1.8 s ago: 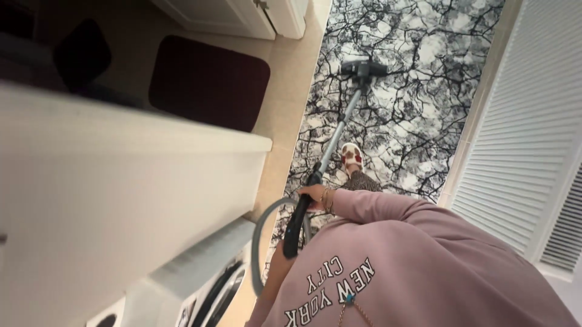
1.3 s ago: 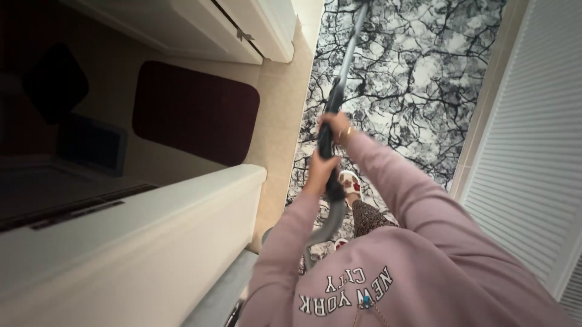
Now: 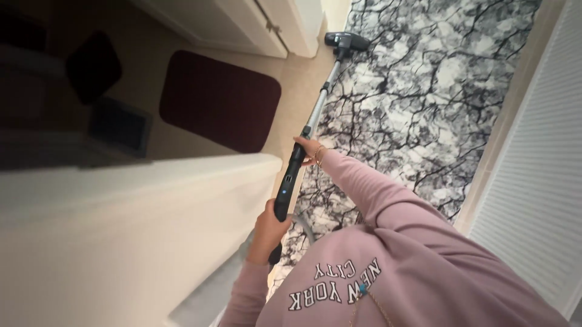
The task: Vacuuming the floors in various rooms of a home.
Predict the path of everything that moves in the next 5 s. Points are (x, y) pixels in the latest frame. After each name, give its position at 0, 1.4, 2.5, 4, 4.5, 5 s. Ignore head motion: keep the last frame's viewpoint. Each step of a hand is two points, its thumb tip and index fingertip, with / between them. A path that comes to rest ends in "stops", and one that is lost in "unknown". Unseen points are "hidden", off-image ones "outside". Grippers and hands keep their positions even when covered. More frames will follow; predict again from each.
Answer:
vacuum cleaner wand with black floor head: (310, 127) outside outside outside outside outside
left hand: (290, 218)/(277, 202) outside outside outside outside outside
right hand: (293, 140)/(294, 148) outside outside outside outside outside

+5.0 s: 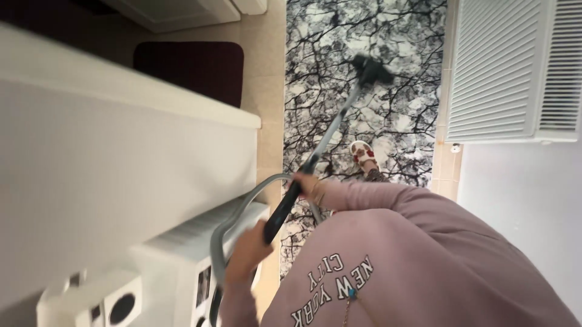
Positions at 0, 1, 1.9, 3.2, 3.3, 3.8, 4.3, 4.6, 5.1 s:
vacuum cleaner wand with black floor head: (316, 156) (353, 30) outside outside outside outside outside outside (420, 11)
left hand: (271, 244)/(267, 227) (351, 107)/(334, 98) outside outside outside outside outside outside (418, 93)/(392, 84)
right hand: (293, 175)/(293, 180) (333, 59)/(332, 69) outside outside outside outside outside outside (391, 67)/(389, 75)

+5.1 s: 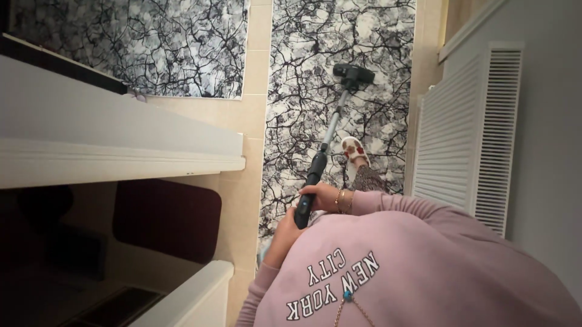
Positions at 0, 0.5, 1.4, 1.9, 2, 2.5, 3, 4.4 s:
vacuum cleaner wand with black floor head: (324, 148) outside (237, 219) (185, 110) (178, 62) outside (134, 53) (190, 122)
left hand: (314, 225)/(299, 210) (348, 26)/(338, 24) (232, 297)/(223, 280) (189, 166)/(186, 158) (181, 109)/(180, 105) outside (138, 99)/(135, 94) (181, 178)/(180, 164)
right hand: (303, 189)/(302, 194) (333, 19)/(333, 24) (224, 245)/(228, 251) (187, 140)/(193, 146) (183, 97)/(188, 102) outside (147, 81)/(151, 85) (197, 146)/(198, 151)

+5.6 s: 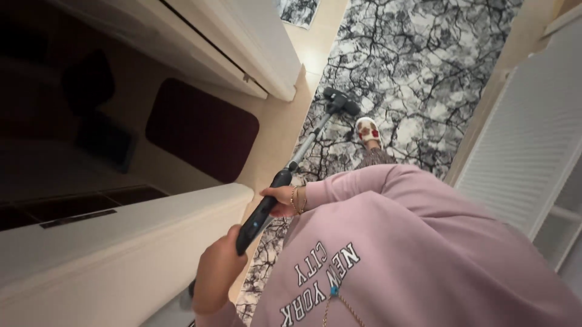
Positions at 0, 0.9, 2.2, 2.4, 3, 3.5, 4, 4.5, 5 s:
vacuum cleaner wand with black floor head: (289, 171) outside outside hidden hidden hidden hidden hidden hidden
left hand: (239, 247)/(240, 229) (375, 8)/outside outside outside outside outside outside outside outside
right hand: (261, 192)/(265, 201) (384, 8)/(383, 13) outside outside outside outside outside outside outside

